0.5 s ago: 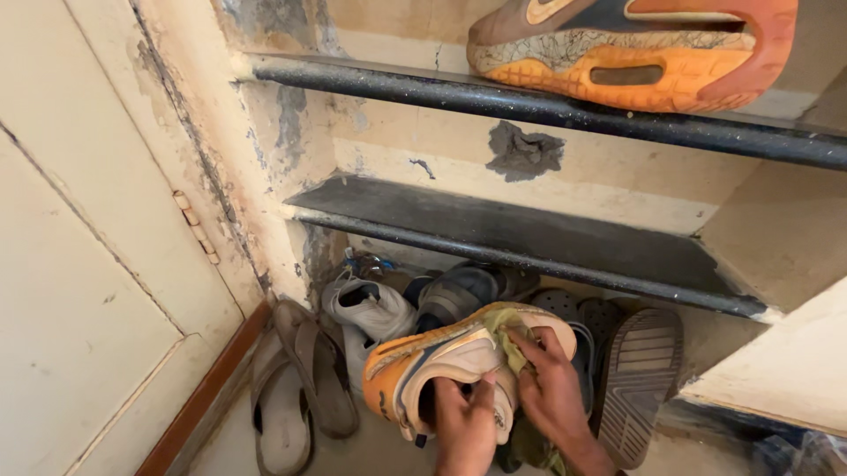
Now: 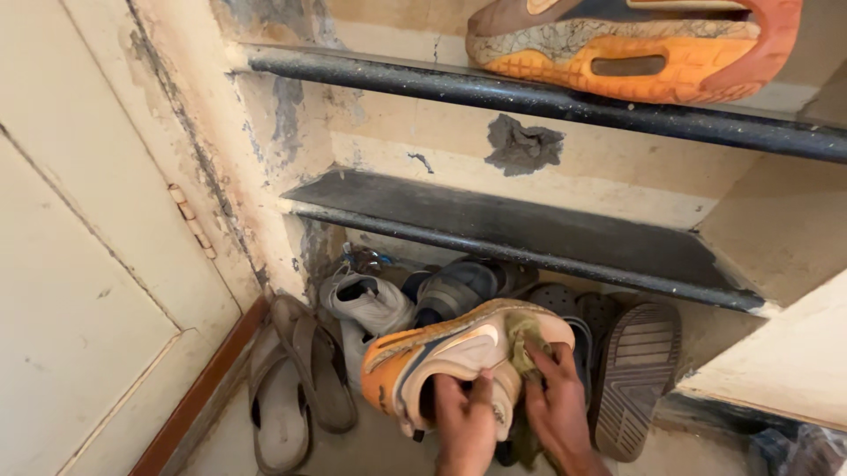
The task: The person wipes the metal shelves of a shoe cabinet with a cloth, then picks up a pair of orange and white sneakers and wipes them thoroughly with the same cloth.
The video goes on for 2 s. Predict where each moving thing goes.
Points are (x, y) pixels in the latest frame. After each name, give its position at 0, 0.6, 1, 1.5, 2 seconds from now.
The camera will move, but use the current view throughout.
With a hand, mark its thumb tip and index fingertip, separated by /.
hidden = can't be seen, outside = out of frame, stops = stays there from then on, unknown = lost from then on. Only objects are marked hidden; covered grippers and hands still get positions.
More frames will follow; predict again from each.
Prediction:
olive green cloth: (525, 342) (543, 365) (529, 319) (539, 349) (537, 312)
right hand: (536, 377)/(530, 341) (554, 393)/(547, 353) (536, 336)/(524, 297) (550, 373)/(545, 332) (538, 335)/(555, 296)

